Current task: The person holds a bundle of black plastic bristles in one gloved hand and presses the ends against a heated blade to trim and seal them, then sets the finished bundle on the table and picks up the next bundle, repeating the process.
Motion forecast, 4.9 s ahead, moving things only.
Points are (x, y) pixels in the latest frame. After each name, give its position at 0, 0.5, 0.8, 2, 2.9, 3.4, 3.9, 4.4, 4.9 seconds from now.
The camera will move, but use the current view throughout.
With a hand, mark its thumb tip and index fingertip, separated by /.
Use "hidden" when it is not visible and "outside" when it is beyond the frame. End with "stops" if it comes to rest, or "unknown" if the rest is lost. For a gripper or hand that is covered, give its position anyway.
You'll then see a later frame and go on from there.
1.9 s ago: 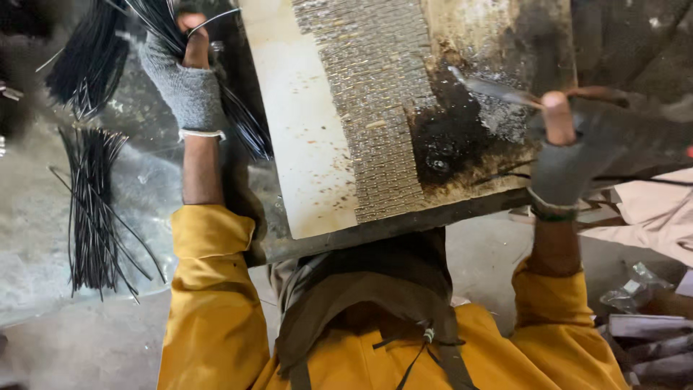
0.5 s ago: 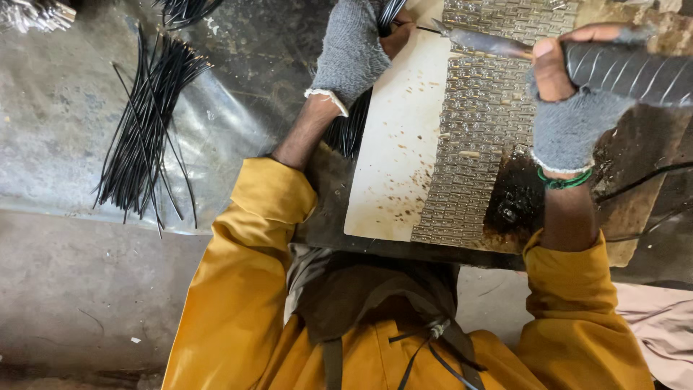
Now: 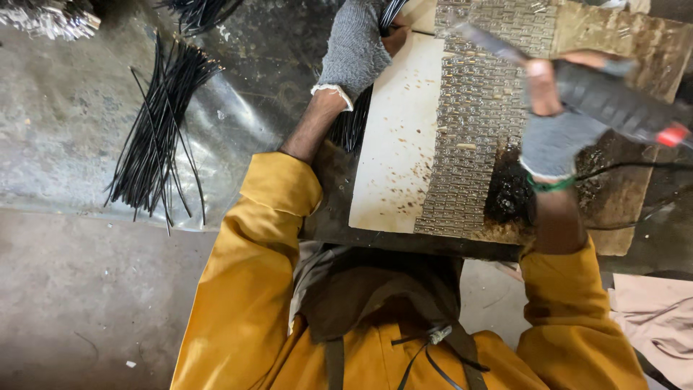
bundle of black wires: (374, 60) (340, 33) (329, 12) (365, 50) (373, 53) (364, 39) (328, 8) (354, 31) (363, 40)
soldering iron with taped handle: (574, 85) (648, 223) (620, 200) (591, 55) (551, 68) (653, 162) (627, 215) (642, 216) (625, 128)
left hand: (403, 29)/(398, 26) outside outside (410, 18)/(396, 12) (412, 17)/(397, 11) (404, 9)/outside outside outside (403, 11)/(386, 5)
right hand: (549, 75)/(557, 60) (622, 196)/(640, 203) (594, 181)/(609, 191) (554, 52)/(610, 35) (520, 49)/(546, 37) (627, 164)/(653, 161) (599, 194)/(626, 198) (612, 194)/(628, 201) (601, 116)/(635, 114)

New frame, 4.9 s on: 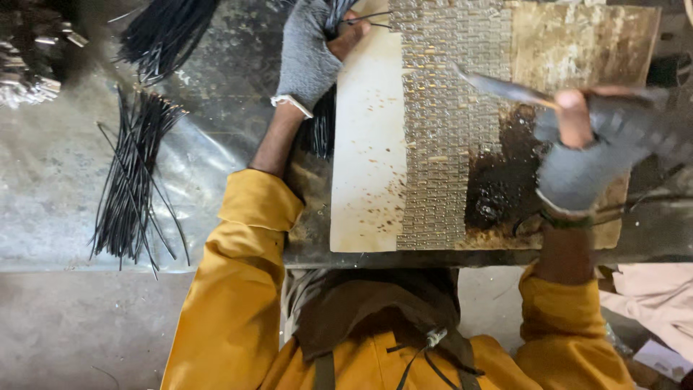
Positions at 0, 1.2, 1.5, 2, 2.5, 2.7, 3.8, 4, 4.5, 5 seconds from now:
bundle of black wires: (328, 60) (325, 49) (284, 24) (302, 35) (314, 40) (316, 46) (341, 53) (343, 51) (332, 39) (296, 28)
soldering iron with taped handle: (601, 117) (649, 148) (638, 214) (616, 178) (631, 189) (650, 193) (539, 26) (522, 49) (635, 117) (611, 195)
left hand: (364, 26)/(346, 23) (356, 19)/(347, 13) outside outside outside (352, 2)/(341, 6) (377, 19)/(367, 16) (378, 17)/(370, 13) (368, 8)/outside outside
right hand: (575, 108)/(610, 102) (634, 140)/(645, 134) (615, 188)/(635, 196) (588, 156)/(610, 158) (601, 169)/(619, 175) (618, 176)/(629, 178) (499, 24)/(529, 6) (483, 36)/(507, 22) (614, 114)/(646, 102) (582, 179)/(606, 182)

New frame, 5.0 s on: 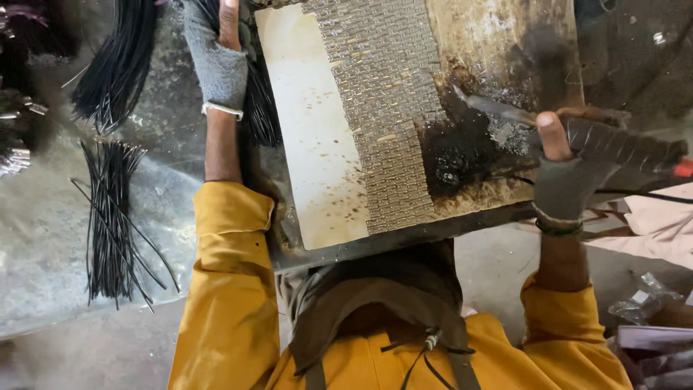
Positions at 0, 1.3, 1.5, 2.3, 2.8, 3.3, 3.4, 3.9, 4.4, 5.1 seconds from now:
bundle of black wires: (236, 52) (282, 58) (283, 57) (260, 49) (212, 95) (251, 107) (260, 112) (275, 114) (292, 112) (293, 111)
soldering iron with taped handle: (579, 135) outside outside (603, 123) (587, 186) (562, 134) (567, 136) (588, 129) (480, 71) (479, 59)
left hand: (231, 7)/outside (308, 25)/(292, 15) (305, 22)/(287, 14) (280, 14)/outside (211, 50)/(203, 31) (269, 78)/(261, 74) (281, 77)/(275, 72) (310, 82)/(292, 78) (322, 77)/(302, 81) (323, 71)/(302, 73)
right hand: (547, 127)/(572, 124) outside outside (585, 124)/(596, 119) (555, 161)/(561, 169) (532, 121)/(551, 122) (537, 129)/(557, 128) (563, 127)/(572, 113) (443, 73)/(474, 49) (435, 54)/(460, 33)

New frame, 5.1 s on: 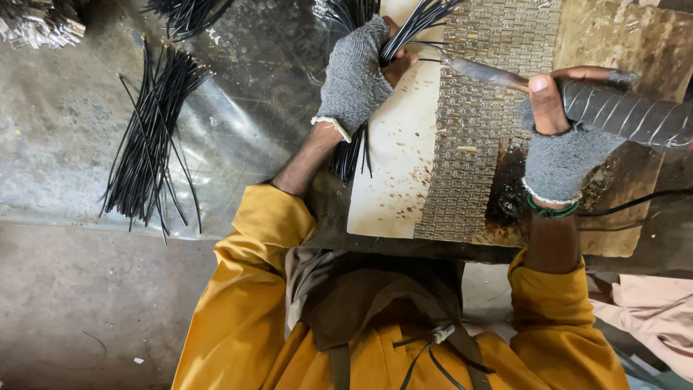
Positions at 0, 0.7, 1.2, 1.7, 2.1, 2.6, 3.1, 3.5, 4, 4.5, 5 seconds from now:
bundle of black wires: (368, 85) (372, 82) (350, 74) (336, 85) (349, 95) (372, 93) (374, 91) (368, 90) (328, 88) (345, 102) (354, 105)
soldering iron with taped handle: (579, 101) (568, 103) (648, 200) (629, 209) (629, 203) (573, 119) (553, 121) (617, 166) (620, 220) (628, 202) (649, 195)
left hand: (417, 54)/(393, 48) (414, 54)/(399, 37) (393, 47)/(392, 36) (374, 49)/(365, 39) (397, 73)/(380, 55) (415, 67)/(397, 50) (413, 64)/(398, 50) (413, 62)/(395, 48) (357, 53)/(353, 36) (387, 84)/(374, 73) (390, 90)/(375, 79)
right hand: (537, 79)/(571, 67) (534, 87)/(561, 77) (623, 178)/(644, 182) (601, 183)/(621, 191) (613, 176)/(630, 174) (533, 99)/(578, 88) (517, 105)/(548, 96) (621, 159)/(616, 142) (607, 205)/(617, 204) (603, 176)/(615, 185) (622, 168)/(639, 169)

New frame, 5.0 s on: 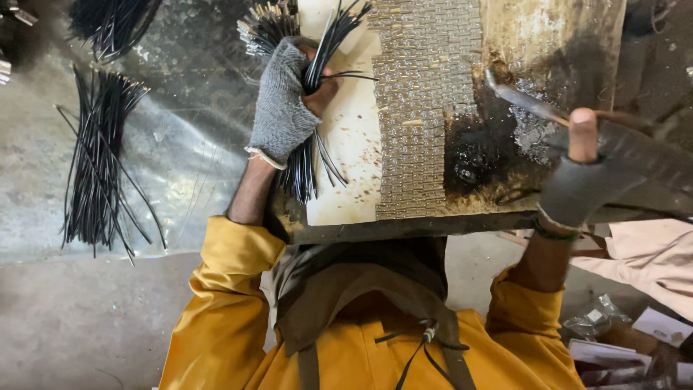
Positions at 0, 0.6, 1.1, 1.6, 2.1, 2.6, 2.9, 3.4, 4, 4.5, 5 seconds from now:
bundle of black wires: (303, 100) (310, 98) (320, 95) (320, 89) (277, 92) (297, 104) (307, 108) (322, 104) (319, 103) (291, 101) (284, 110)
soldering iron with taped handle: (612, 141) (521, 103) (511, 83) (547, 94) (619, 177) (606, 145) (578, 143) (520, 104) (507, 104) (612, 171) (584, 149)
left hand: (336, 79)/(319, 71) (350, 72)/(330, 65) (358, 66)/(336, 59) (356, 62)/(338, 51) (297, 56)/(295, 39) (339, 78)/(325, 73) (349, 82)/(336, 75) (355, 78)/(340, 73) (355, 78)/(339, 74) (301, 68)/(304, 61) (310, 69)/(297, 72)
right hand: (581, 118)/(598, 117) (505, 101)/(528, 84) (473, 67)/(508, 54) (538, 103)/(546, 78) (596, 162)/(618, 159) (583, 129)/(600, 139) (571, 142)/(575, 122) (486, 95)/(547, 75) (546, 108)/(539, 94) (585, 160)/(594, 148) (558, 132)/(590, 130)

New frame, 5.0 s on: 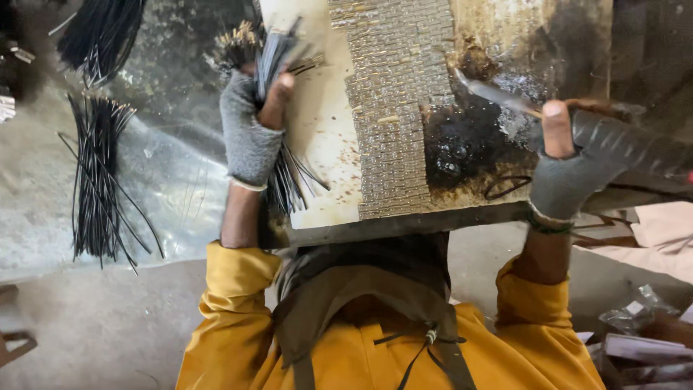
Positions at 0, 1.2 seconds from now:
bundle of black wires: (269, 117) (298, 124)
soldering iron with taped handle: (588, 130) (509, 103)
left hand: (289, 75)/(279, 79) (331, 109)/(319, 99)
right hand: (558, 114)/(594, 109) (472, 93)/(511, 70)

